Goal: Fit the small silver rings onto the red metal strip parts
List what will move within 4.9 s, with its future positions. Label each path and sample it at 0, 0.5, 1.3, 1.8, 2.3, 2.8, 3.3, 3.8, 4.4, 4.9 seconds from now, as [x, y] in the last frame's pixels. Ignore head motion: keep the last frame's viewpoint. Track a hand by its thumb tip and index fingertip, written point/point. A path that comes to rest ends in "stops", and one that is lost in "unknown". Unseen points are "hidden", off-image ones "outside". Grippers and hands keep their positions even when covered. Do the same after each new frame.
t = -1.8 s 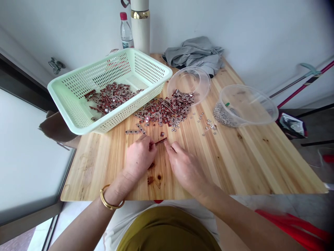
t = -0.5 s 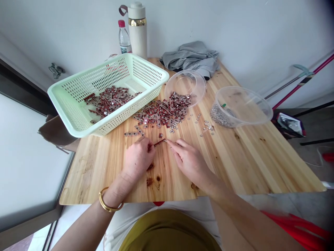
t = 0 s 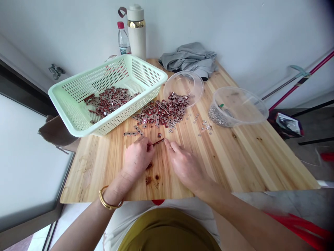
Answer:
small red-handled screwdriver: [175, 141] [185, 140] [173, 135] [169, 134] [175, 133] [177, 133] [175, 132] [167, 138] [174, 141] [166, 143]
left hand: [149, 146]/[150, 148] [117, 106]/[120, 98] [159, 138]/[159, 141] [159, 141]/[159, 143] [159, 140]/[160, 143] [157, 139]/[158, 140] [157, 139]/[159, 140] [156, 139]/[159, 140] [156, 139]/[156, 142] [155, 140]/[156, 143]
right hand: [177, 153]/[162, 142] [182, 138]/[178, 136] [173, 135]/[171, 137] [176, 135]/[173, 138] [177, 134]/[175, 137] [173, 135]/[173, 135] [170, 133]/[170, 136] [164, 137]/[164, 141] [170, 142]/[163, 130] [172, 147]/[165, 141]

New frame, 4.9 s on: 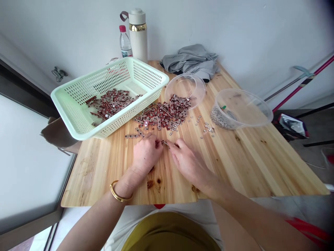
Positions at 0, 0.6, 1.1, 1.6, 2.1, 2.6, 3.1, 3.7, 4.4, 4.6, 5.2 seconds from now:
small red-handled screwdriver: [168, 146] [166, 145] [166, 145] [166, 144] [184, 138] [184, 136] [172, 131] [199, 119] [187, 132] [208, 126] [195, 132]
red metal strip: [132, 136] [132, 136] [132, 136] [132, 136] [144, 138] [155, 141] [163, 141] stops
left hand: [157, 143]/[157, 146] [158, 143]/[157, 145] [157, 143]/[157, 146] [156, 141]/[157, 145] [144, 133]/[138, 131] [149, 144]/[152, 143] [157, 142]/[161, 143] [158, 146]/[155, 147] [157, 146]/[156, 147] [157, 146]/[156, 148] [158, 145]/[159, 146]
right hand: [174, 150]/[166, 144] [178, 155]/[164, 145] [175, 150]/[165, 144] [176, 150]/[166, 143] [183, 138]/[175, 132] [179, 135]/[175, 134] [177, 131]/[176, 135] [198, 119]/[194, 121] [186, 133]/[178, 127] [198, 127]/[190, 124] [189, 135]/[189, 138]

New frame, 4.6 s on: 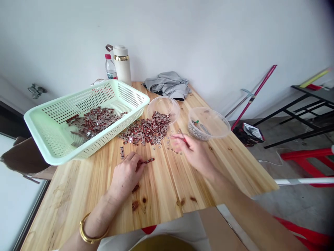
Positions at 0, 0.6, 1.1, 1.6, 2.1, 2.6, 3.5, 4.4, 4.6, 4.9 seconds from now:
small red-handled screwdriver: [184, 140] [175, 146] [161, 155] [158, 155] [156, 160] [148, 164] [175, 146] [151, 159] [147, 159] [148, 166]
red metal strip: [148, 161] [148, 159] [148, 159] [139, 151] [140, 162] [143, 161] [145, 162] [142, 161] stops
left hand: [141, 163]/[141, 164] [142, 161]/[143, 162] [141, 161]/[144, 160] [147, 155]/[141, 157] [143, 164]/[146, 163] [142, 162]/[144, 165] [143, 161]/[146, 162] [142, 162]/[142, 164] stops
right hand: [176, 142]/[170, 139] [170, 149]/[170, 152] [155, 154]/[155, 157] [148, 156]/[147, 159] [152, 161]/[152, 165] [152, 163]/[151, 166] [170, 146]/[170, 149] [149, 158]/[147, 161] [149, 158]/[147, 162] [151, 162]/[147, 164]

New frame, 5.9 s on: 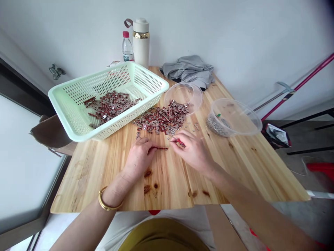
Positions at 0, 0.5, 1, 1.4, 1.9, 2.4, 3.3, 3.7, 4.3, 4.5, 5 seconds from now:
small red-handled screwdriver: [179, 142] [160, 145] [158, 147] [157, 147] [169, 145] [162, 151] [161, 151] [161, 151] [168, 148] [169, 148] [173, 145]
red metal strip: [161, 149] [155, 146] [153, 145] [154, 145] [160, 144] stops
right hand: [173, 140]/[173, 143] [160, 145]/[159, 147] [160, 147]/[156, 148] [160, 146]/[157, 149] [167, 149]/[162, 142] [167, 155]/[159, 149] [169, 157]/[159, 149] [167, 158]/[159, 150] [170, 155]/[162, 147] [171, 155]/[162, 146] [174, 152]/[166, 144]

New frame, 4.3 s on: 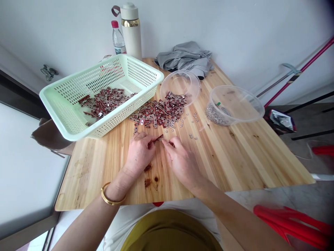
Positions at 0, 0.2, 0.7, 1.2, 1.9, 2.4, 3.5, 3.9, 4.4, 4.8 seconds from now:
small red-handled screwdriver: [166, 142] [168, 141] [172, 138] [171, 140] [204, 130] [207, 136] [177, 145] [178, 144] [167, 147] [201, 136]
red metal strip: hidden hidden hidden hidden hidden [152, 125] [163, 144] stops
left hand: [150, 143]/[157, 140] [150, 143]/[157, 139] [149, 142]/[157, 138] [149, 143]/[157, 139] [150, 121]/[148, 123] [153, 125]/[154, 128] [161, 144]/[164, 145] stops
right hand: [169, 148]/[161, 140] [170, 148]/[160, 140] [173, 145]/[165, 138] [173, 146]/[164, 137] [197, 129]/[195, 129] [203, 134]/[200, 136] [174, 144]/[171, 147] [175, 143]/[173, 146] [175, 147]/[169, 146] [191, 136]/[189, 138]

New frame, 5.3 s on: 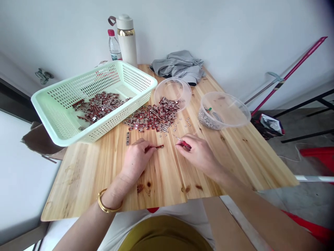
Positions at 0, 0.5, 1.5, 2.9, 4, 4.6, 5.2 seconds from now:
small red-handled screwdriver: [185, 144] [162, 144] [191, 133] [160, 152] [158, 147] [157, 147] [162, 144]
right hand: [178, 143]/[179, 147] [160, 143]/[159, 146] [180, 135]/[180, 138] [156, 149]/[152, 151] [164, 152]/[156, 147] [164, 154]/[155, 148] [167, 149]/[159, 144]

